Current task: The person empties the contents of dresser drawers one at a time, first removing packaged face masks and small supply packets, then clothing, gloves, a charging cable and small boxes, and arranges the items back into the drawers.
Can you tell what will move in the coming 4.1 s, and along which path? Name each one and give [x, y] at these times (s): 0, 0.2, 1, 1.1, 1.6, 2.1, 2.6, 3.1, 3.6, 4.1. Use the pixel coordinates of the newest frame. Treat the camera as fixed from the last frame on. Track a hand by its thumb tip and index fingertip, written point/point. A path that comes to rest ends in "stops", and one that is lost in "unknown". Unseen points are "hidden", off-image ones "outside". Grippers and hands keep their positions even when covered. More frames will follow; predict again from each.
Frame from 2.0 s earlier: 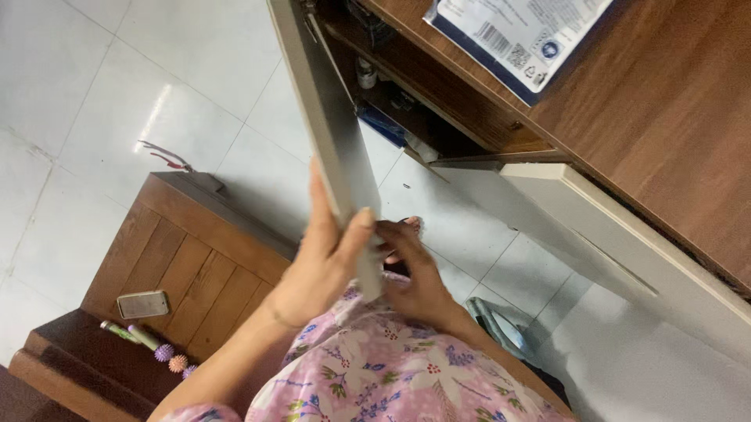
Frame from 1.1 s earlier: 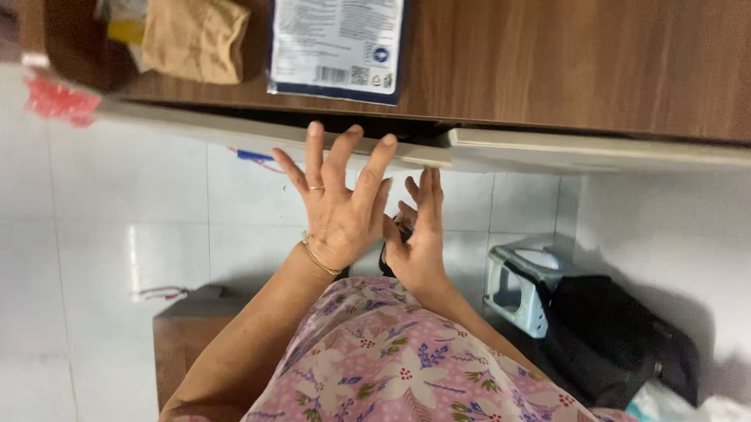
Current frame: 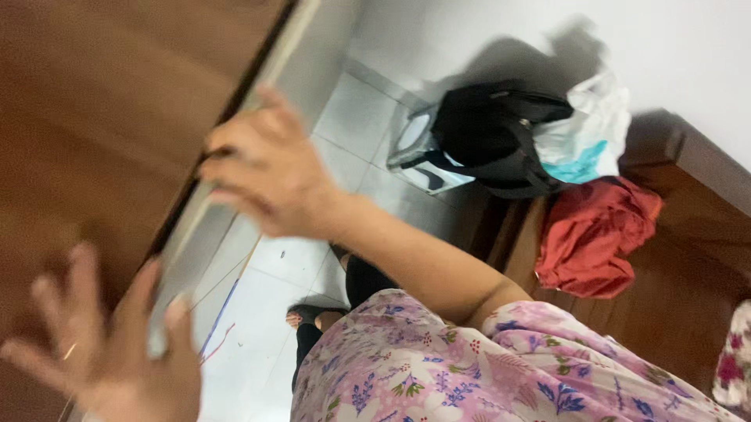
wooden drawer with beige front: [252, 152] [273, 119] [352, 131] [350, 140] [372, 157] [364, 118] stops
maroon fabric bag: hidden hidden [344, 14] [344, 14] [344, 14] [344, 14] [374, 26] outside outside outside
left hand: [185, 312]/[151, 285] [157, 321]/[145, 286] [204, 277]/[190, 266] [205, 273]/[191, 269] [201, 270]/[189, 278] [298, 154]/[261, 130] [332, 64]/[316, 35] outside outside outside
right hand: [215, 197]/[213, 174] [204, 213]/[215, 189] [341, 241]/[340, 193] [354, 248]/[356, 199] [395, 269]/[399, 219] [407, 112]/[394, 22] [385, 11]/outside outside outside outside

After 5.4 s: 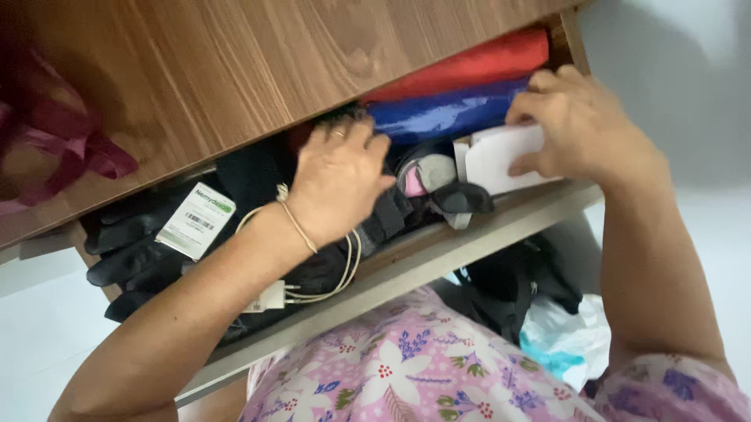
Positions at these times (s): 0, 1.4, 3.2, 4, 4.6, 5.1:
small white and green medicine box: [196, 220] [196, 220] [182, 208] [32, 107] hidden hidden
dark gray glove: [311, 270] [311, 270] [311, 270] [311, 270] [311, 270] [298, 247]
left hand: [387, 186]/[376, 146] [68, 189]/[51, 185] outside [0, 113]/outside [17, 173]/outside [212, 291]/[194, 282]
right hand: [524, 170]/[523, 126] [272, 192]/[263, 170] [203, 207]/[154, 193] [61, 116]/outside [213, 199]/[197, 175] [299, 245]/[294, 217]

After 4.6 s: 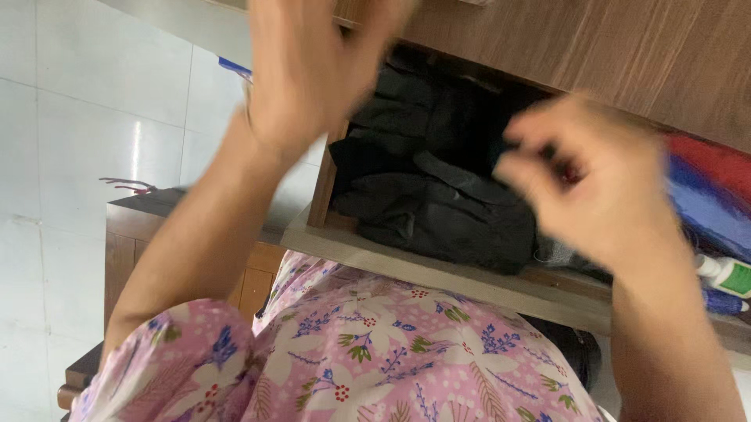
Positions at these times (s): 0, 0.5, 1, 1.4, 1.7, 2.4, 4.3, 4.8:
dark gray glove: [440, 215] [454, 222] [550, 202] [601, 97] outside hidden outside outside
black cloth: hidden [419, 166] [419, 166] [419, 166] [419, 166] [419, 166] outside outside
left hand: [396, 7]/outside [407, 223]/[407, 208] [453, 205]/[467, 166] [484, 65]/[461, 73] outside unknown
right hand: [507, 163]/[523, 136] [489, 237]/[512, 214] [627, 191]/[629, 165] [708, 106]/[715, 104] outside [640, 82]/[637, 78] outside unknown

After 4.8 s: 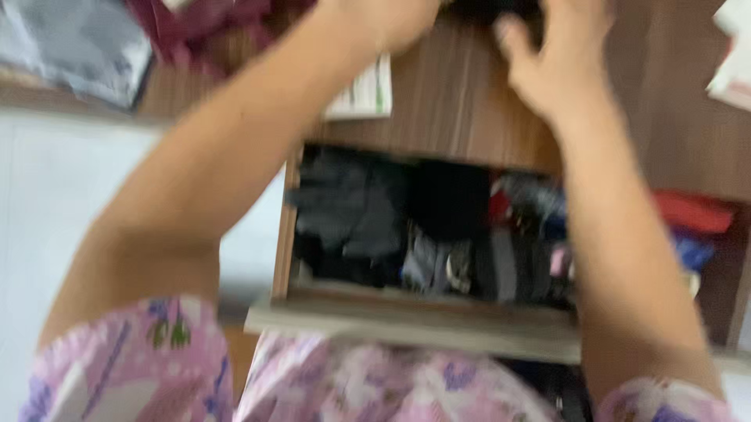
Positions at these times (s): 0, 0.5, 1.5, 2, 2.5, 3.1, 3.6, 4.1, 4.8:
dark gray glove: [350, 205] [350, 205] [350, 205] [350, 205] [350, 205] [350, 205] [350, 205] [386, 185] [390, 217]
black rolled socks: [451, 199] [451, 199] [482, 125] outside hidden hidden outside stops
gray folded socks: [425, 260] [425, 260] [425, 260] [425, 260] [425, 260] [436, 220] [635, 66] [426, 15] [432, 25]

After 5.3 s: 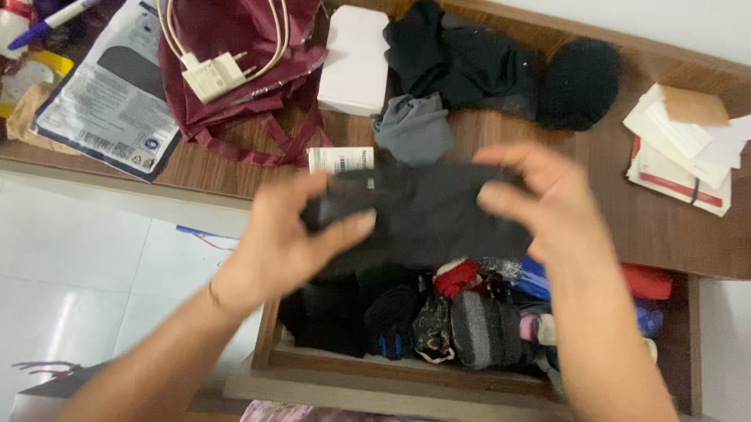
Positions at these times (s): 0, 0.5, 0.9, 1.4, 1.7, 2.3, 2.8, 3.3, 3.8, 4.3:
dark gray glove: [417, 217] hidden hidden hidden [489, 61] stops
black glove with blue trim: [392, 319] [392, 319] [392, 319] [396, 267] [409, 245] [491, 145] stops
black glove with blue trim: [323, 307] [323, 307] [323, 307] [323, 307] [323, 307] [323, 307] [351, 278] [374, 289] [544, 113] hidden
left hand: [364, 226]/[360, 194] [358, 233]/[350, 202] [341, 273]/[353, 250] [384, 326]/[380, 272] [387, 239]/[386, 213] [393, 224]/[395, 190] [343, 281]/[349, 244] [363, 320]/[364, 244] [466, 172]/[444, 80] [363, 266]/[376, 235]

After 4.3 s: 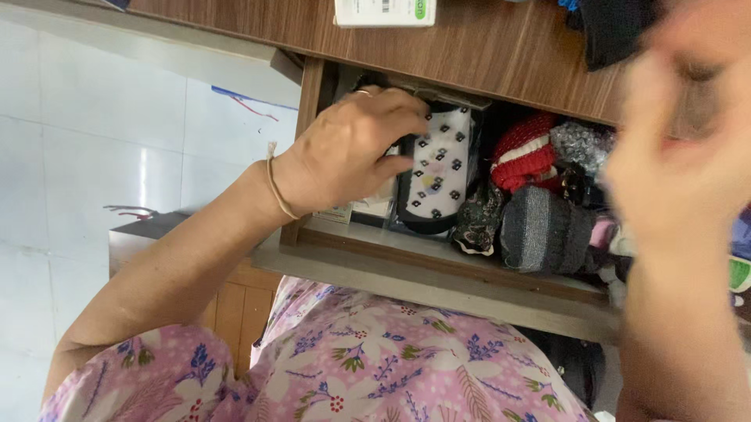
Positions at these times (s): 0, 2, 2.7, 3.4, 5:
black knit gloves: [381, 100] hidden hidden outside outside
bunch of matchboxes: [334, 211] [334, 211] [370, 207] [382, 201] outside
left hand: [406, 161]/[427, 123] [284, 8]/[287, 19] [357, 205]/[373, 182] [353, 202]/[361, 194] [240, 17]/outside
right hand: [616, 103]/[620, 77] [454, 183]/[445, 134] [420, 216]/[413, 172] [400, 199]/[402, 190] [261, 30]/outside

